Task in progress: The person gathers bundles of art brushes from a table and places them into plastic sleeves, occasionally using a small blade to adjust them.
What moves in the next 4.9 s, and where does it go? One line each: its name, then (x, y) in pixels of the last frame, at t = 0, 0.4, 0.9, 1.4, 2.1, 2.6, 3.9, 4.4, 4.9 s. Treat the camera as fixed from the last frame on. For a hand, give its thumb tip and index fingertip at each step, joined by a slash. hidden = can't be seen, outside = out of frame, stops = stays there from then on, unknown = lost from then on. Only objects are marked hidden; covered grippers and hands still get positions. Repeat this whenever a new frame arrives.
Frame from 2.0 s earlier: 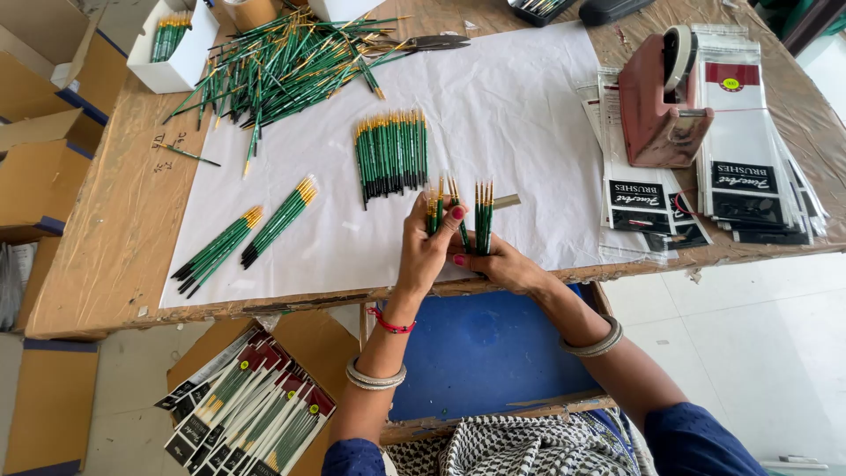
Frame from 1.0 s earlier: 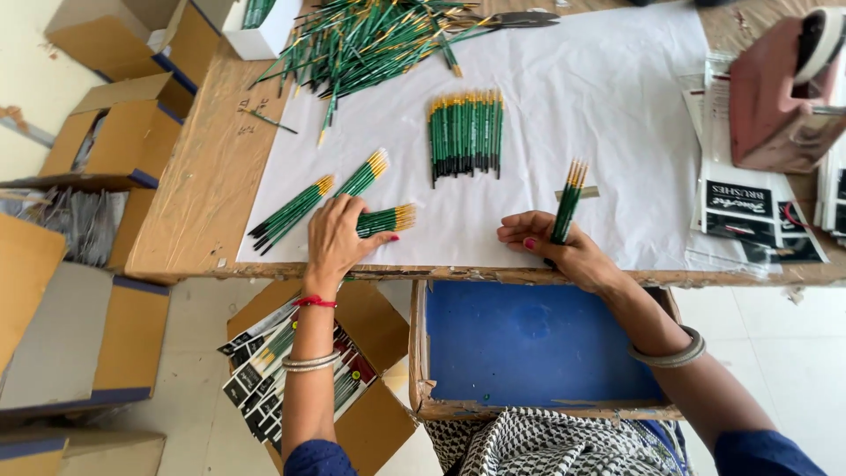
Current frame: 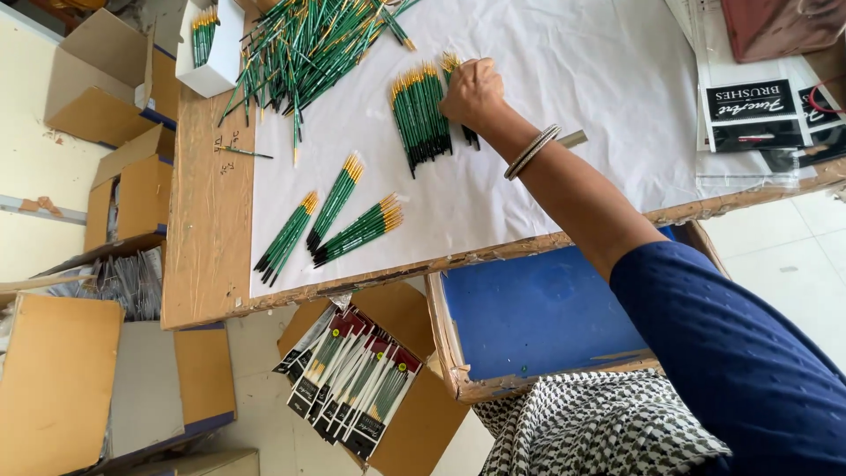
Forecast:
bundle of green paintbrushes: (460, 100) (466, 63) (570, 158) (514, 222) (506, 222) (503, 220) (522, 224) stops
left hand: (376, 316)/(349, 281) (316, 379)/(304, 344) (366, 311)/(353, 267) (477, 237)/(489, 180) (544, 250)/(550, 237) (540, 252)/(554, 241) (475, 220)/(488, 206) (501, 220)/(494, 208) (468, 215)/(478, 206)
right hand: (450, 100)/(481, 75) (469, 73)/(478, 52) (557, 176)/(549, 184) (507, 258)/(492, 251) (515, 265)/(505, 242) (516, 262)/(509, 245) (513, 263)/(490, 241) (513, 263)/(500, 250) (512, 267)/(493, 252)

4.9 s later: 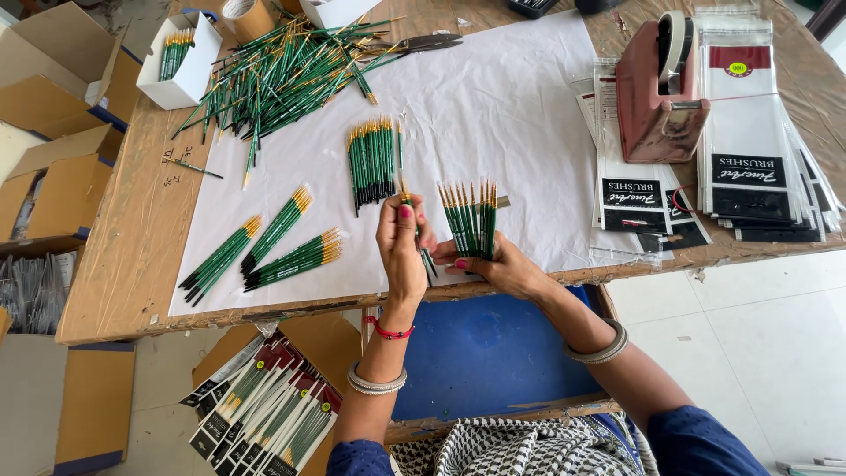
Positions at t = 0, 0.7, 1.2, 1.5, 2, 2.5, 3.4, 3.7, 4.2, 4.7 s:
bundle of green paintbrushes: (471, 227) (465, 229) (441, 227) (416, 222) (429, 220) (382, 252) (380, 230) (376, 228) (371, 232) (342, 261)
bundle of green paintbrushes: hidden hidden hidden hidden hidden hidden hidden (437, 138) (429, 95) (541, 166)
left hand: (421, 209)/(430, 204) (425, 205)/(435, 210) (452, 208)/(454, 214) (440, 207)/(448, 206) (466, 216)/(471, 209) (419, 233)/(407, 252) (420, 243)/(390, 220) (423, 240)/(393, 220) (424, 237)/(396, 216) (280, 240)/(282, 231)
right hand: (454, 265)/(439, 252) (453, 268)/(442, 254) (455, 266)/(446, 254) (456, 260)/(445, 250) (462, 256)/(455, 255) (465, 241)/(449, 236) (414, 133)/(437, 134) (429, 137)/(442, 125) (440, 117)/(451, 107) (513, 182)/(509, 189)

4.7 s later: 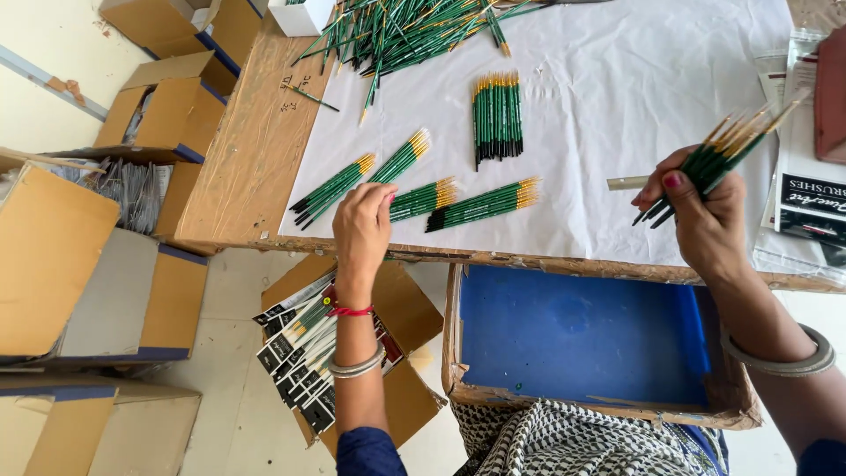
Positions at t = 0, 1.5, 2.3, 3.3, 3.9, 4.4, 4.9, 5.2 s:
bundle of green paintbrushes: (707, 163) (609, 214) (620, 208) (640, 204) (609, 207) (600, 208) stops
single green paintbrush: hidden hidden (553, 203) (397, 89) stops
left hand: (386, 191)/(390, 183) (599, 188)/(604, 177) (567, 171)/(570, 166) (447, 173)/(450, 167) (635, 237)/(637, 232) (618, 213)/(632, 189) (590, 183)/(591, 178) (603, 189)/(596, 185)
right hand: (666, 176)/(655, 183) (586, 244)/(573, 236) (588, 240)/(576, 218) (598, 234)/(585, 215) (582, 246)/(605, 201) (575, 248)/(565, 239) stops

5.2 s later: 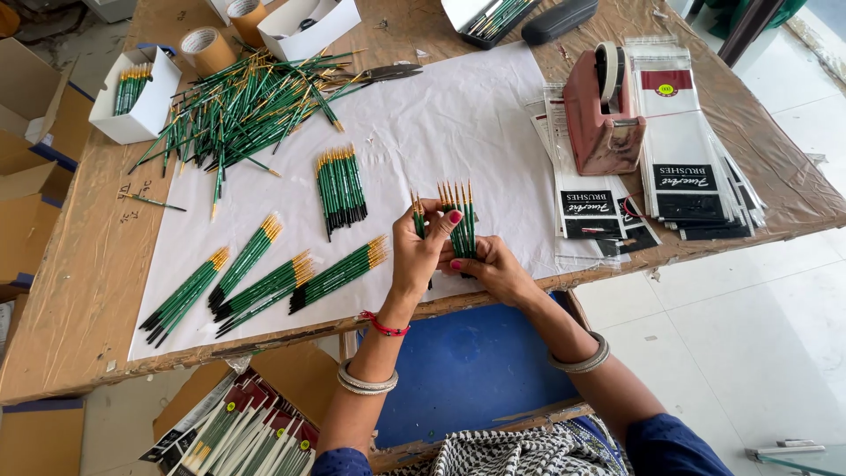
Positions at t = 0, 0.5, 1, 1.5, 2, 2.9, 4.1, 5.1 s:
bundle of green paintbrushes: (457, 229) (419, 229) (415, 230) (463, 322) (315, 262) (342, 271) (346, 281) (397, 243)
small bunch of green paintbrushes: hidden hidden hidden hidden hidden (372, 172) (485, 221) (465, 234)
left hand: (451, 212)/(447, 209) (430, 199)/(440, 200) (430, 198)/(436, 204) (493, 305)/(506, 298) (322, 237)/(347, 246) (346, 245)/(366, 264) (347, 256)/(369, 271) (418, 219)/(435, 224)
right hand: (453, 264)/(442, 256) (451, 264)/(438, 250) (452, 264)/(436, 249) (471, 240)/(455, 232) (417, 207)/(415, 213) (363, 177)/(373, 172) (473, 243)/(462, 235) (462, 275)/(451, 262)

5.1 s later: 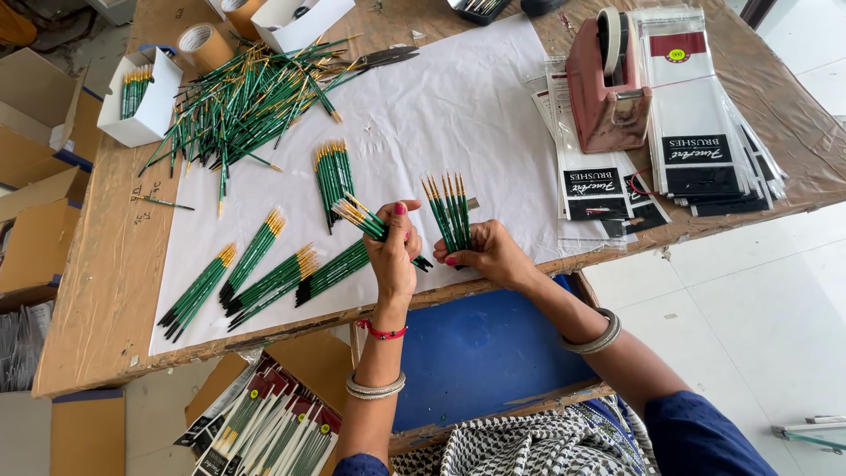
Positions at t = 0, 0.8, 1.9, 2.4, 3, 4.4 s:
bundle of green paintbrushes: (378, 231) (399, 226) (413, 219) (408, 251) (433, 254) (409, 253)
large bunch of green paintbrushes: (334, 180) (334, 180) (334, 180) (334, 180) (334, 180) (343, 162)
small bunch of green paintbrushes: (451, 218) (449, 220) (459, 217) (493, 187) (399, 119) hidden
left hand: (397, 206)/(416, 210) (438, 210)/(435, 210) (452, 207)/(450, 205) (419, 243)/(413, 265) (460, 274)/(420, 247) (438, 248)/(417, 239)
right hand: (449, 260)/(438, 248) (447, 261)/(438, 251) (455, 258)/(441, 250) (478, 223)/(464, 214) (413, 153)/(414, 157) (352, 178)/(365, 167)

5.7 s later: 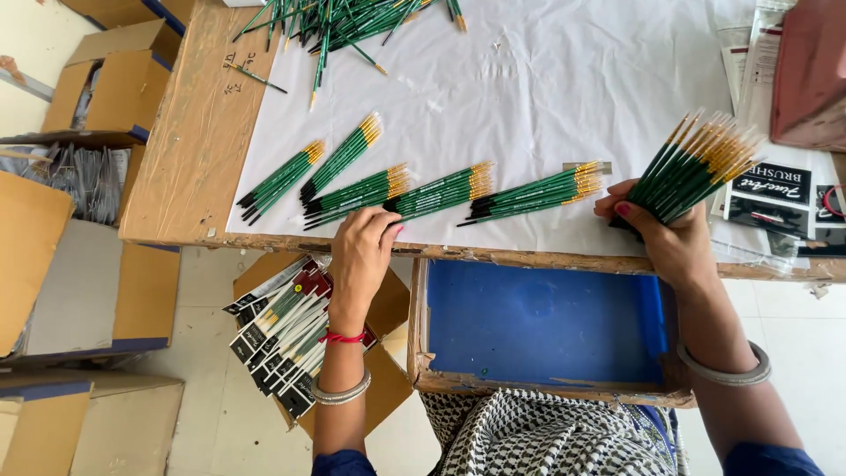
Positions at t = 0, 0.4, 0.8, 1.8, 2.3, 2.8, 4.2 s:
large bunch of green paintbrushes: (681, 178) (683, 179) (688, 175) (690, 169) (688, 170) (626, 122) (584, 123)
single green paintbrush: hidden hidden hidden (436, 213) (435, 215) (508, 249) (595, 205)
left hand: (399, 226)/(395, 217) (399, 223)/(393, 220) (399, 226)/(393, 220) (399, 233)/(396, 230) (399, 235)/(395, 234) (485, 301)/(483, 299) (530, 221)/(537, 200)
right hand: (622, 205)/(615, 192) (621, 209)/(617, 197) (625, 207)/(621, 205) (628, 196)/(623, 208) (631, 194)/(624, 204) (617, 162)/(622, 150) (590, 162)/(596, 154)

